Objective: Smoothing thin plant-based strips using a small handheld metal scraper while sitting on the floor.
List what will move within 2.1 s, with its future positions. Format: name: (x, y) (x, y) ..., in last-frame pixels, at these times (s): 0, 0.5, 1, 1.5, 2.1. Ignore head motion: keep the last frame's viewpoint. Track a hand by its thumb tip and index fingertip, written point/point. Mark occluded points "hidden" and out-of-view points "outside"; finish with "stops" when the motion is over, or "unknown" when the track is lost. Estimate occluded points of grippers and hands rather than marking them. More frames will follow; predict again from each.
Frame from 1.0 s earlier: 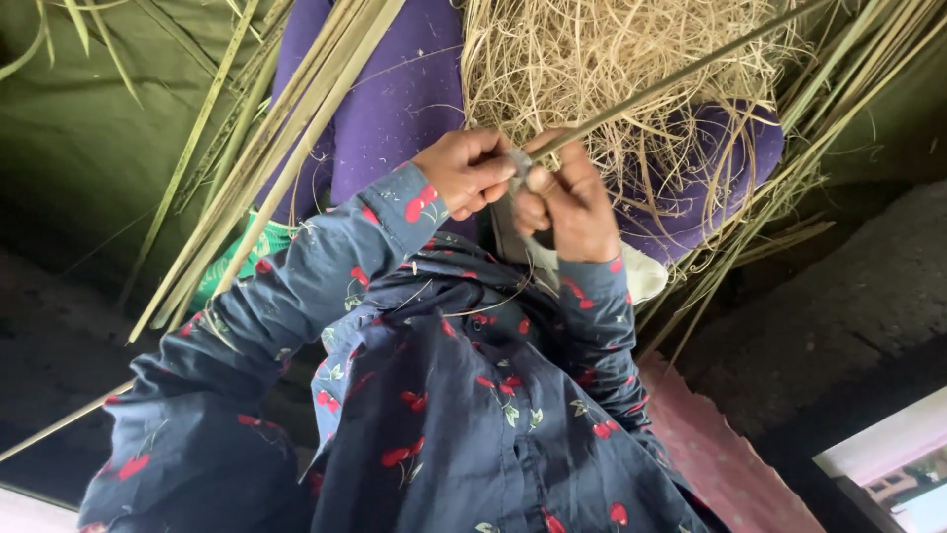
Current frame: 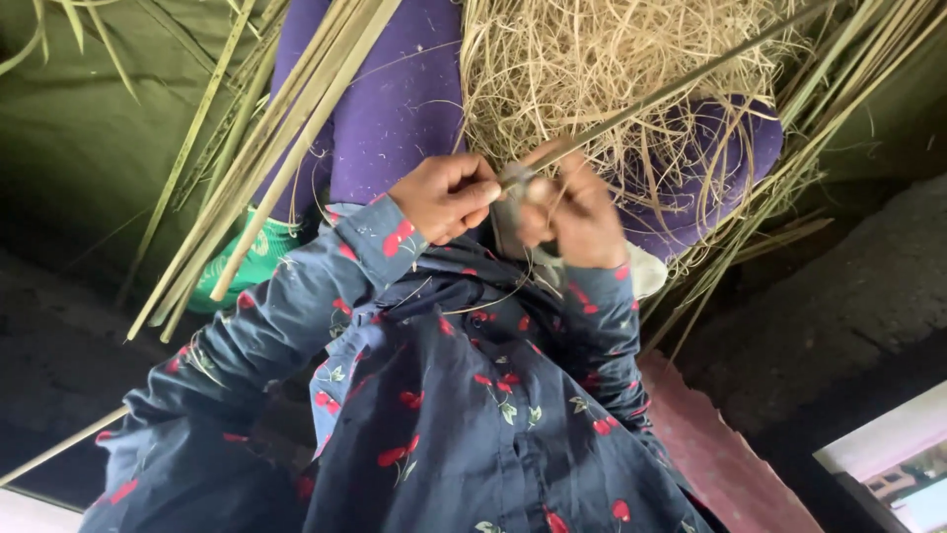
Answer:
long thin plant strip: (545, 160) (539, 191) (544, 174) (553, 188) (535, 206)
small metal scraper: (515, 176) (642, 136) (580, 155) (629, 146) (658, 143)
left hand: (493, 191)/(492, 199) (493, 218)/(494, 225) (512, 190)/(514, 211) (528, 207)/(530, 226) (503, 223)/(507, 243)
right hand: (530, 189)/(521, 164) (648, 138)/(646, 112) (595, 151)/(591, 132) (630, 152)/(617, 135) (653, 152)/(643, 120)

